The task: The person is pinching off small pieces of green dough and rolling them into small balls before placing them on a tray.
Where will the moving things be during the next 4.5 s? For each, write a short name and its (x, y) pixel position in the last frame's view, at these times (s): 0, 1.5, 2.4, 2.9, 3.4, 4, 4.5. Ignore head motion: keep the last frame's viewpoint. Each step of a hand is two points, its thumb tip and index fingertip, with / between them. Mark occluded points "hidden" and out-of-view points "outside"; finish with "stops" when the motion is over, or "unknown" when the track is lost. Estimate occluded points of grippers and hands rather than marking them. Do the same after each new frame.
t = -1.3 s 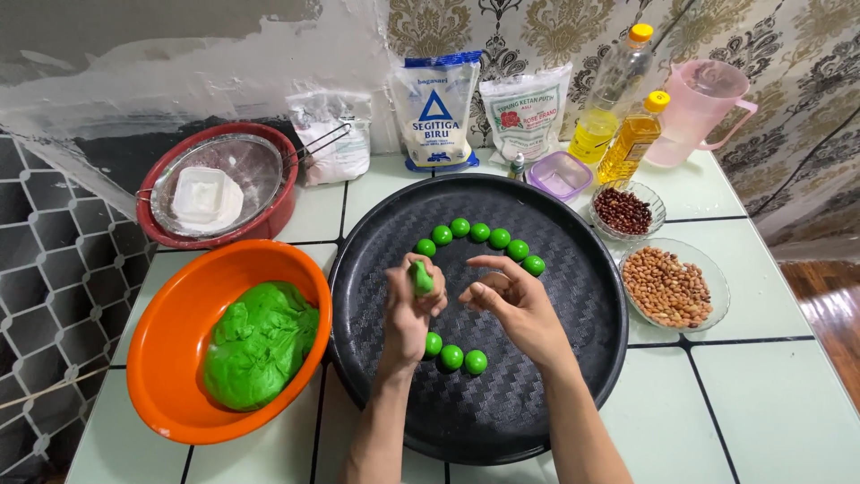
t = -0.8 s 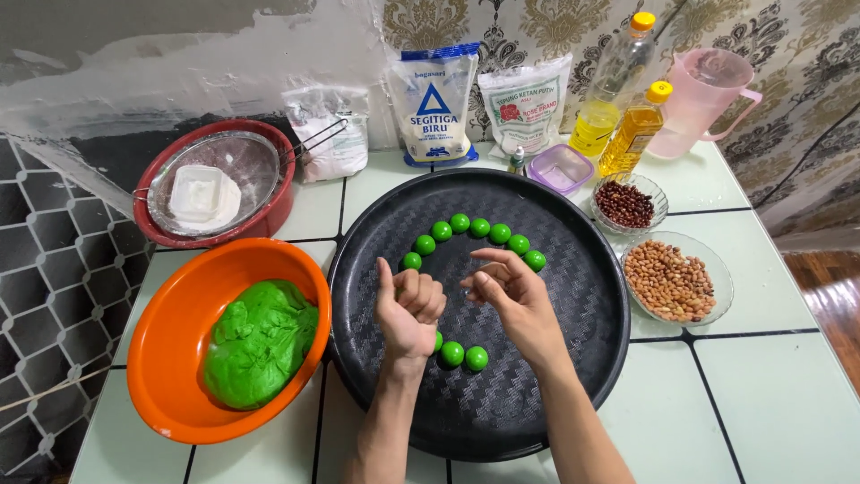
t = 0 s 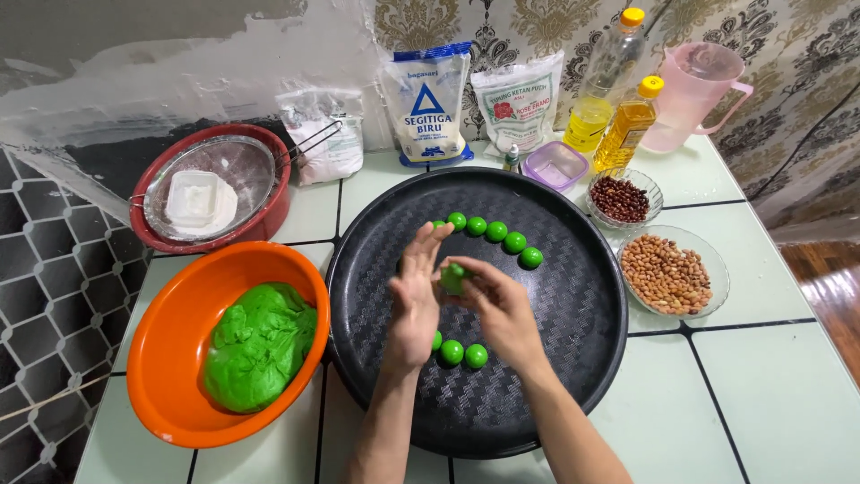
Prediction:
small piece of green dough: (453, 278) (467, 277) (452, 253) (465, 271) (464, 263) (421, 283) (419, 284)
left hand: (390, 289)/(429, 222) (459, 270)/(451, 250) (451, 264)/(449, 243) (461, 272)/(457, 249) (460, 273)/(462, 244) (398, 270)/(440, 277) (430, 273)/(438, 245)
right hand: (457, 286)/(449, 259) (480, 267)/(488, 237) (469, 284)/(462, 265) (467, 291)/(476, 245) (478, 285)/(472, 261) (475, 275)/(467, 259) (468, 280)/(460, 257)

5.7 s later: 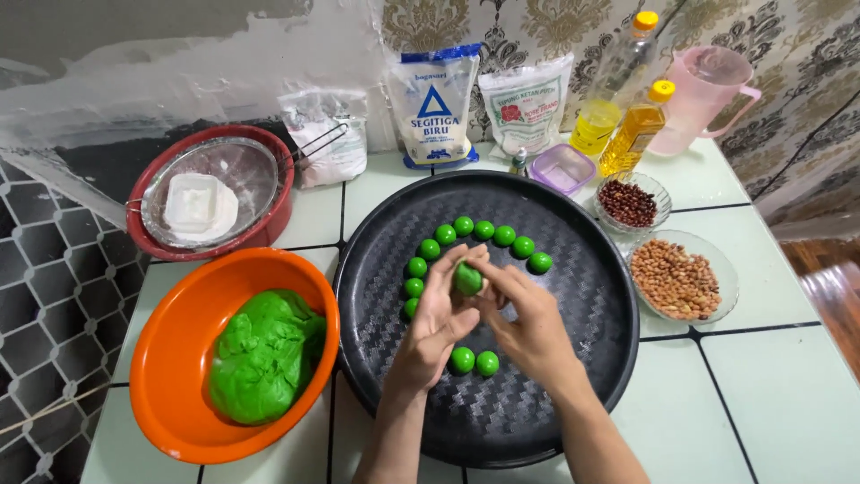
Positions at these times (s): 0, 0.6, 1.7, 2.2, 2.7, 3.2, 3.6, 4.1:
small piece of green dough: (468, 278) (496, 283) (508, 345) (510, 355) (516, 357) (454, 320) (485, 324) (491, 330)
left hand: (479, 315)/(464, 248) (503, 333)/(479, 255) (442, 287)/(439, 241) (475, 340)/(485, 257) (494, 351)/(514, 268) (466, 306)/(458, 273) (464, 327)/(462, 283) (495, 335)/(496, 311)
right hand: (475, 299)/(468, 259) (483, 292)/(488, 262) (538, 287)/(519, 244) (553, 336)/(540, 242) (577, 320)/(576, 238) (516, 311)/(518, 291) (473, 330)/(489, 298) (494, 341)/(500, 324)

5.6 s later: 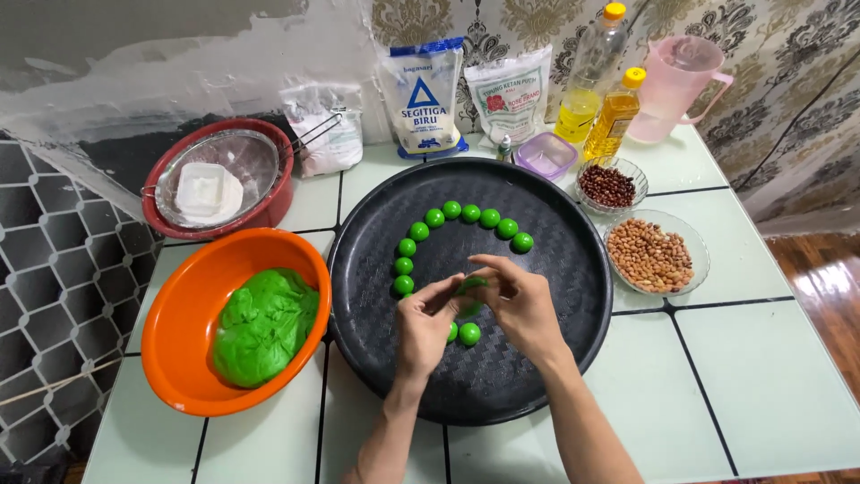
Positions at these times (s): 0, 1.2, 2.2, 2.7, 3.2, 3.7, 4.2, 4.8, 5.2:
small piece of green dough: (470, 292) (459, 285) (443, 287) (460, 292) (427, 299) (431, 313) (436, 322) (442, 335) (434, 342)
left hand: (469, 293)/(457, 274) (442, 282)/(449, 272) (423, 275)/(426, 260) (456, 294)/(462, 272) (416, 273)/(427, 291) (422, 284)/(435, 290) (456, 292)/(457, 253) (399, 325)/(413, 232) (375, 308)/(403, 233)
right hand: (473, 287)/(471, 256) (468, 290)/(474, 259) (461, 304)/(461, 289) (472, 295)/(478, 270) (479, 294)/(468, 284) (484, 289)/(472, 273) (480, 294)/(462, 241) (402, 295)/(428, 236) (424, 314)/(447, 235)

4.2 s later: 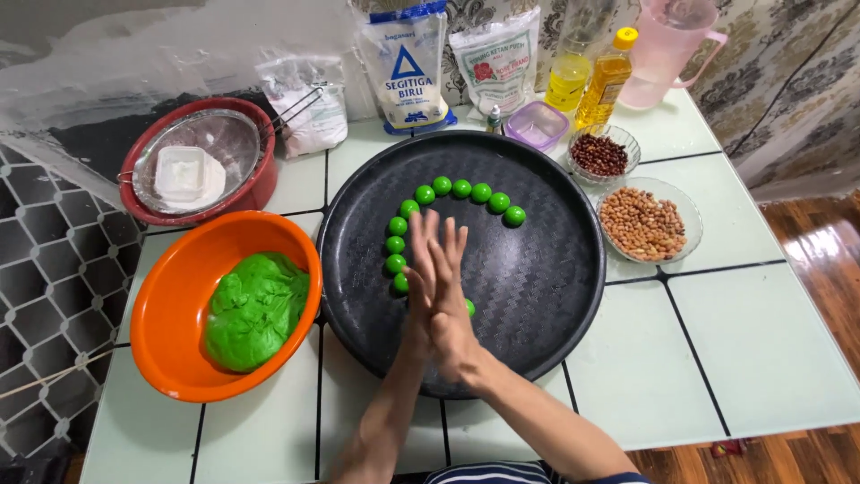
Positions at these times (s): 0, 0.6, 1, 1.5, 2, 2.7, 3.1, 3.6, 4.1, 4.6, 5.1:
small piece of green dough: (428, 299) (435, 311) (426, 319) hidden hidden (430, 321) (422, 301) (429, 301) (424, 298) (419, 302) (436, 310)
left hand: (448, 267)/(447, 227) (388, 302)/(400, 207) (362, 287)/(390, 208) (381, 251)/(414, 202) (386, 270)/(421, 232) (369, 257)/(431, 221) (358, 251)/(420, 211) (360, 253)/(403, 211) (360, 249)/(420, 206) (357, 250)/(418, 210) (374, 256)/(436, 216)
right hand: (472, 268)/(451, 214) (393, 273)/(417, 211) (415, 291)/(436, 208) (403, 290)/(418, 209) (400, 288)/(415, 212) (418, 254)/(430, 197) (416, 217)/(420, 179) (423, 241)/(421, 197) (432, 299)/(433, 276) (433, 296)/(432, 267) (437, 239)/(440, 201)

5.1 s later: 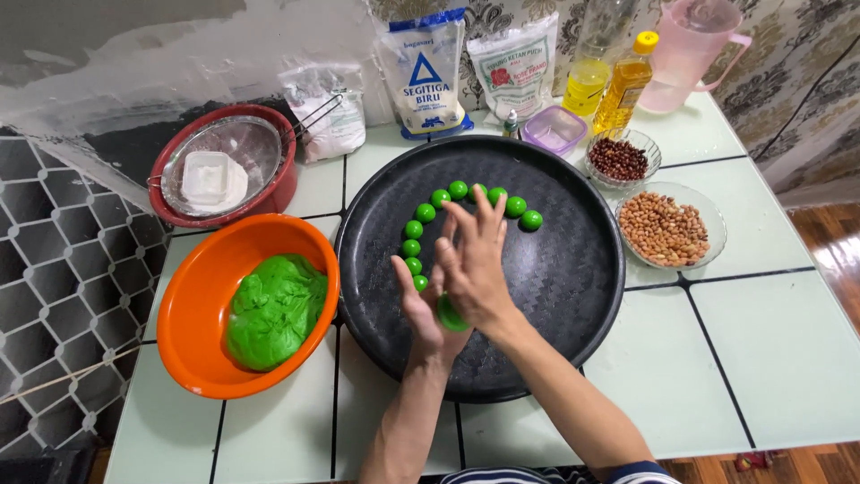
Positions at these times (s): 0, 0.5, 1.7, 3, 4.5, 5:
small piece of green dough: (451, 313) (437, 301) hidden (425, 255) (445, 265) (448, 266)
left hand: (391, 259)/(451, 221) (365, 260)/(422, 202) (394, 260)/(443, 214) (379, 204)/(427, 178) (402, 213)/(458, 193) (404, 213)/(458, 194)
right hand: (453, 242)/(456, 205) (443, 299)/(445, 285) (469, 242)/(481, 203) (677, 236)/(660, 217) (464, 259)/(444, 260) (464, 251)/(457, 248)

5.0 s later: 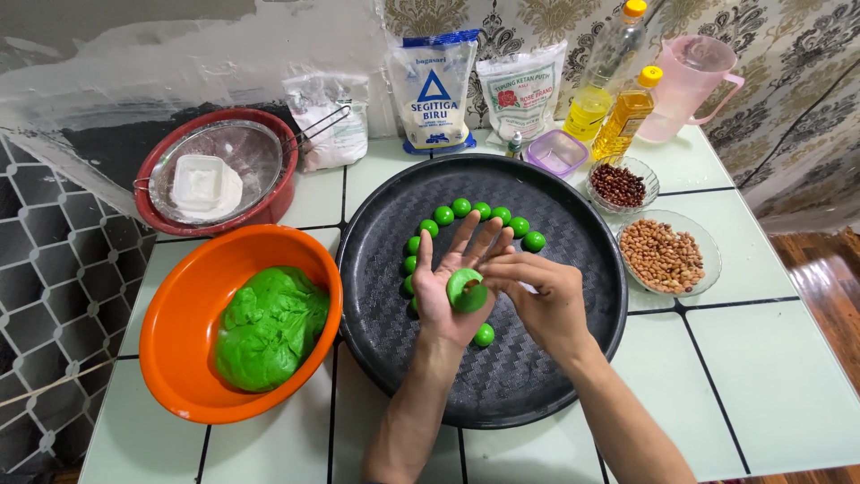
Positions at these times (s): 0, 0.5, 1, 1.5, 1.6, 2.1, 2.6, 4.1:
left hand: (419, 232)/(475, 216) (427, 232)/(480, 217) (413, 234)/(468, 215) (412, 235)/(467, 212) (411, 236)/(467, 212) (393, 274)/(474, 214) (399, 259)/(465, 205) (417, 241)/(494, 212)
right hand: (485, 276)/(480, 273) (475, 281)/(463, 284) (464, 308)/(456, 295) (463, 316)/(453, 302) (466, 315)/(456, 300) (476, 309)/(477, 267) (474, 311)/(472, 286) (483, 309)/(474, 280)

